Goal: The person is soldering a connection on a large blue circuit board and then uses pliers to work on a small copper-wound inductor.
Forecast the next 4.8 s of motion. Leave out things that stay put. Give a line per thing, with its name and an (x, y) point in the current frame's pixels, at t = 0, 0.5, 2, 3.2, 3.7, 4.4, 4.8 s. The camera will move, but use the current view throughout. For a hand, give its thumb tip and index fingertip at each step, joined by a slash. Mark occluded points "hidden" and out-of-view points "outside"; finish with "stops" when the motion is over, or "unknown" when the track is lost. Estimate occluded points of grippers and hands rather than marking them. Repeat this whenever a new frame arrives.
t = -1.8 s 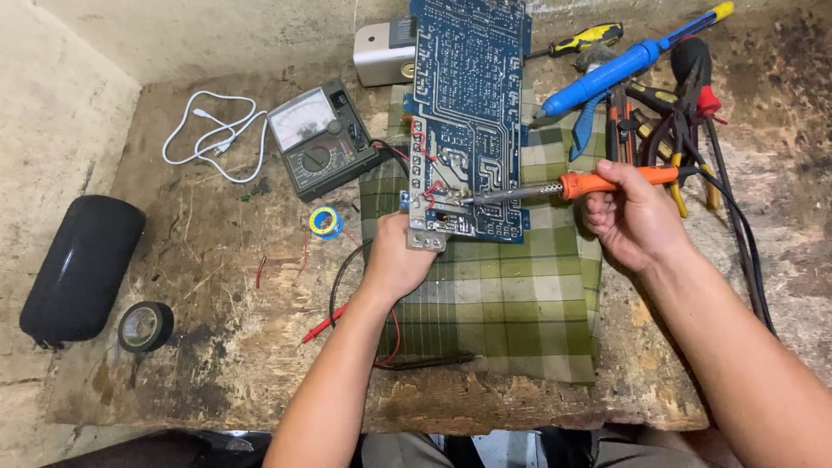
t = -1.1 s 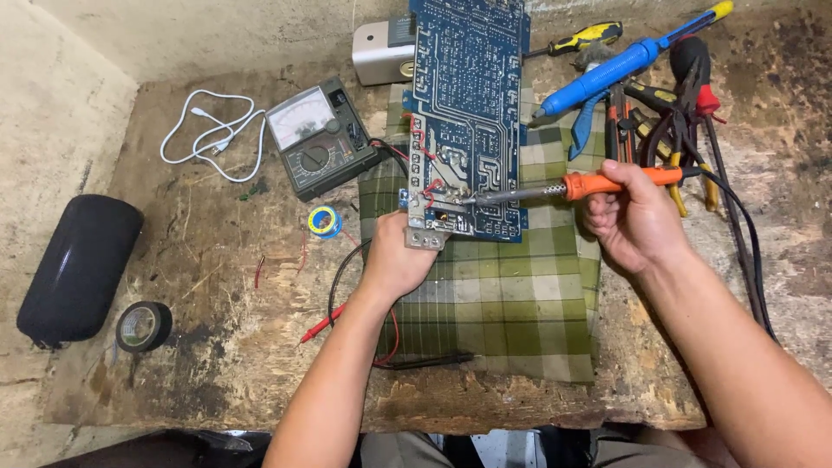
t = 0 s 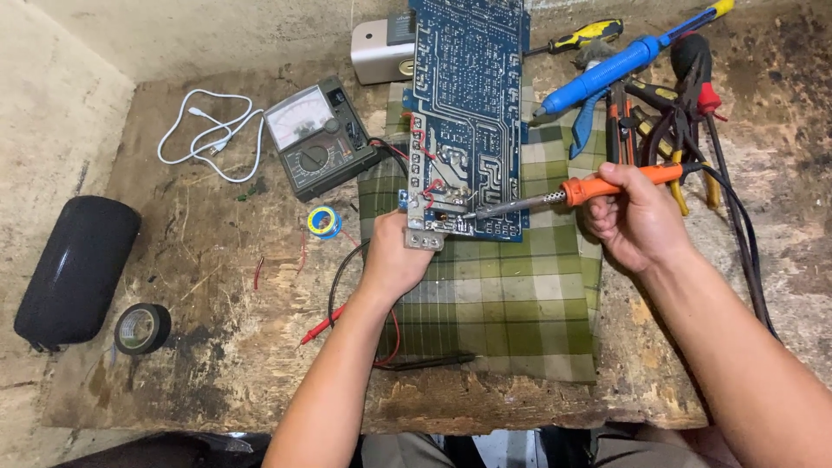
left hand: (433, 233)/(431, 241) (434, 234)/(432, 240) (432, 235)/(430, 240) (431, 231)/(429, 239) (430, 231)/(430, 238) (423, 227)/(422, 230) (352, 210)/(345, 204)
right hand: (604, 166)/(585, 182) (606, 167)/(588, 183) (608, 168)/(590, 183) (610, 167)/(591, 177) (610, 167)/(590, 178) (610, 167)/(592, 179) (607, 164)/(607, 187)

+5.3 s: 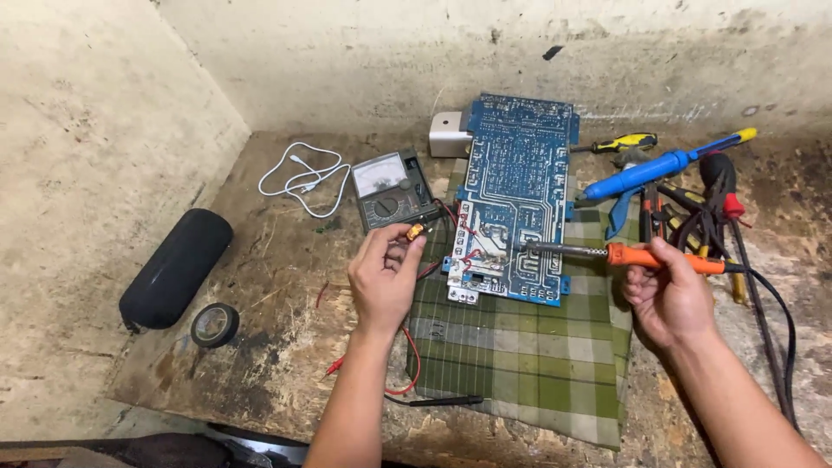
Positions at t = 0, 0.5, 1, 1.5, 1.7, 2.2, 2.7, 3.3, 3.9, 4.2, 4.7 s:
orange-handled soldering iron: (628, 255) outside (641, 241) (606, 259) (604, 259) (601, 257) stops
small copper-wound inductor: (416, 231) (475, 198) (492, 186) (498, 188) (497, 189) (499, 189) (499, 189) (500, 191) (494, 189) stops
left hand: (419, 242)/(411, 231) (477, 209)/(472, 194) (491, 193)/(487, 180) (494, 193)/(491, 183) (494, 194)/(491, 184) (497, 195)/(493, 185) (500, 196)/(492, 186) (501, 198)/(493, 189) (498, 198)/(488, 190) (494, 195)/(485, 187) (491, 193)/(483, 189)
right hand: (656, 241)/(634, 254) outside (659, 249)/(645, 227) (622, 277)/(618, 247) (614, 277)/(613, 249) (616, 275)/(613, 247) (615, 277)/(613, 248) (607, 275)/(607, 247) (612, 272)/(613, 243) (611, 275)/(607, 248) (609, 278)/(607, 250)

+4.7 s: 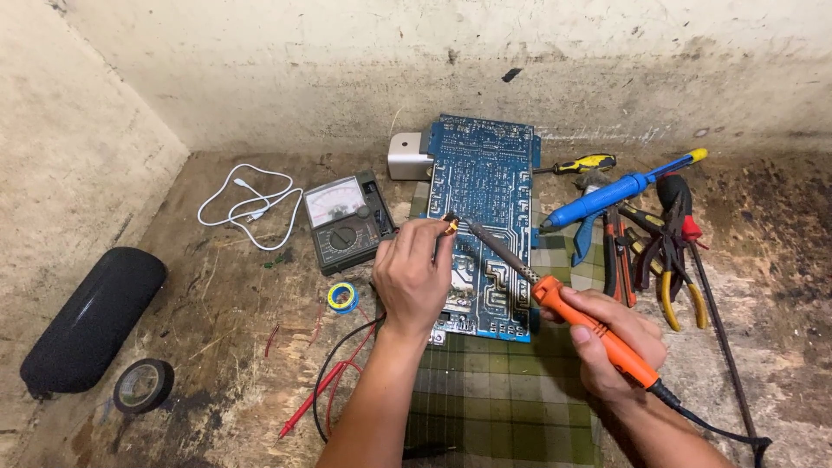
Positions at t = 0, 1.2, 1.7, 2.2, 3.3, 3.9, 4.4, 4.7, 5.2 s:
large blue circuit board: (482, 224) (482, 224) (482, 224) (473, 226) (557, 171) stops
orange-handled soldering iron: (566, 304) outside hidden hidden hidden hidden hidden hidden hidden
small copper-wound inductor: (451, 226) (436, 231) (377, 198) (349, 197) (471, 257) (464, 223) (473, 231) stops
orange and black utility knife: (618, 257) (618, 257) (618, 257) (618, 257) (613, 286) (523, 262) (513, 260) (512, 264) (536, 276)
left hand: (452, 231)/(443, 228) (440, 231)/(427, 223) (383, 207)/(367, 202) (349, 202)/(339, 205) (475, 269)/(469, 249) (468, 238)/(461, 208) (471, 239)/(465, 220) stops
right hand: (580, 326)/(576, 293) outside (802, 201)/(770, 196) (503, 258)/(508, 249) (601, 264)/(636, 230) (509, 262)/(516, 222) (500, 266)/(503, 242) (500, 266)/(503, 245) (521, 273)/(527, 241)

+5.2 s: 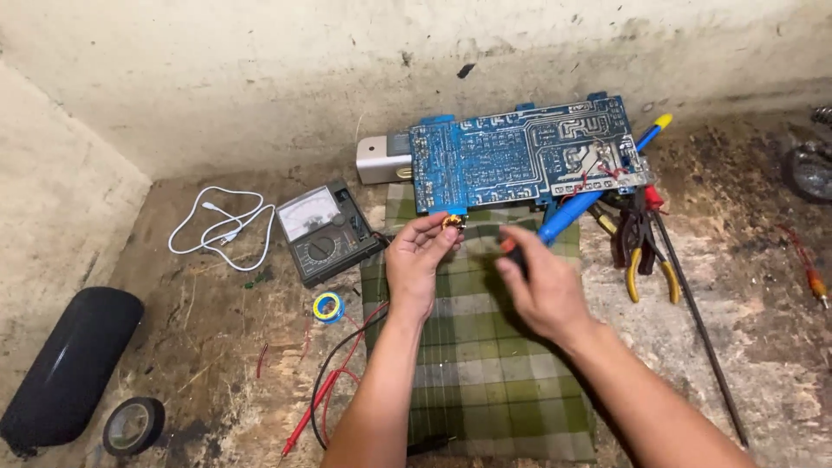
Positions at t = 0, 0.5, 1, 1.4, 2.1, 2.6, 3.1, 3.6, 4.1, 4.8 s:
small copper-wound inductor: (454, 222) (461, 264) (455, 267) (447, 250) (433, 219) (423, 214) (413, 216) (411, 212) (419, 214) (426, 219)
orange and black utility knife: (516, 257) (526, 246) (524, 246) (488, 348) (475, 223) (454, 213) (471, 201) (456, 208) (442, 217) (456, 227)
left hand: (454, 229)/(443, 213) (464, 271)/(458, 262) (460, 275)/(450, 265) (392, 219)/(386, 215) (434, 226)/(426, 216) (424, 223)/(417, 214) (414, 222)/(408, 216) (416, 219)/(407, 212) (422, 221)/(411, 213) (425, 222)/(420, 219)
right hand: (502, 257)/(504, 225) (513, 249)/(516, 223) (512, 250)/(516, 227) (458, 301)/(447, 319) (471, 223)/(475, 207) (449, 213)/(452, 200) (455, 207)/(461, 199) (445, 211)/(444, 201) (440, 221)/(460, 224) (437, 224)/(470, 241)

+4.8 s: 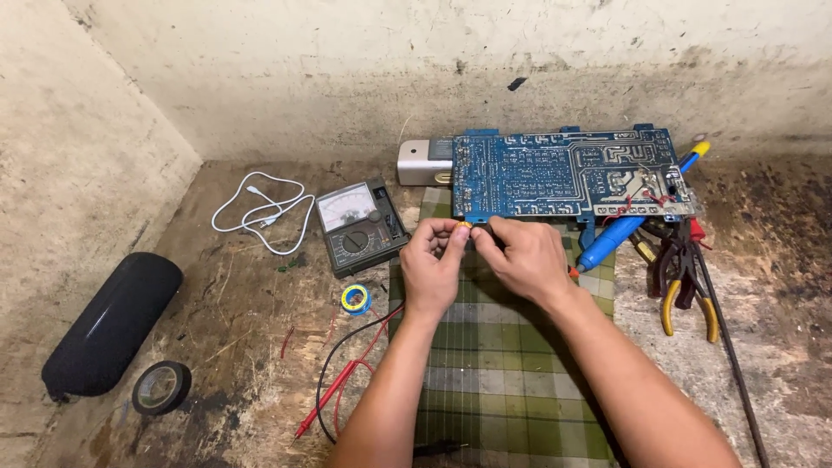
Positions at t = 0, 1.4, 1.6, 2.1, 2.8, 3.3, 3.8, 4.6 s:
small copper-wound inductor: (464, 225) (461, 222) (458, 220) (463, 221) (463, 223) (461, 226) (449, 214) (458, 218)
orange and black utility knife: (494, 237) (496, 218) (486, 221) (494, 228) (494, 229) (490, 233) (488, 222) (486, 218)
left hand: (463, 228)/(458, 224) (464, 225)/(456, 216) (460, 223)/(452, 214) (466, 229)/(457, 218) (466, 229)/(457, 219) (461, 230)/(454, 225) (449, 221)/(442, 210) (462, 224)/(452, 211)
right hand: (475, 231)/(505, 252) (491, 219)/(490, 212) (487, 223)/(485, 223) (477, 226)/(496, 237) (478, 227)/(499, 243) (478, 232)/(501, 248) (484, 225)/(488, 228) (485, 222)/(488, 227)

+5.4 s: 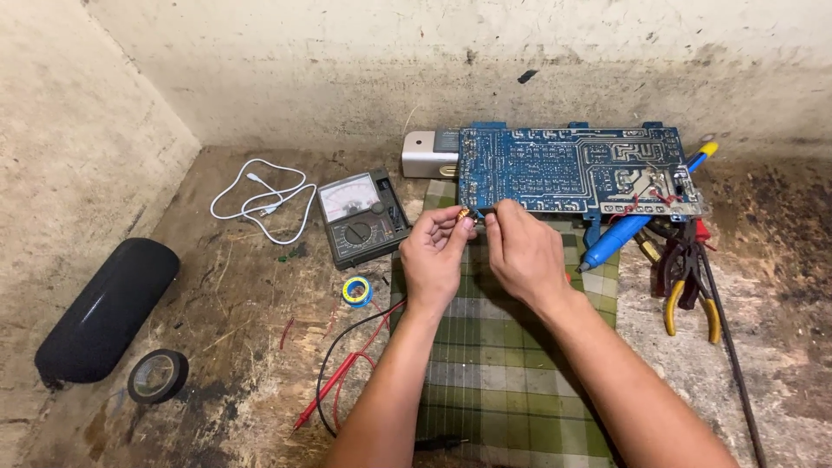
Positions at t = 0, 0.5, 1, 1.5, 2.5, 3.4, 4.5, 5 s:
small copper-wound inductor: (465, 213) (472, 219) (462, 216) (467, 215) (474, 236) (480, 229) (477, 232) (467, 223)
orange and black utility knife: (491, 213) (492, 216) (492, 214) (493, 221) (499, 235) (500, 232) (496, 234) (497, 227)
left hand: (468, 220)/(460, 208) (473, 225)/(466, 213) (463, 219)/(457, 208) (468, 221)/(461, 210) (469, 225)/(468, 222) (474, 225)/(476, 236) (468, 222)/(472, 232) (462, 218)/(464, 221)
right hand: (488, 219)/(495, 226) (491, 221)/(501, 234) (489, 219)/(496, 230) (481, 222)/(496, 226) (482, 227)/(504, 239) (490, 231)/(503, 241) (490, 239)/(498, 243) (497, 224)/(501, 230)

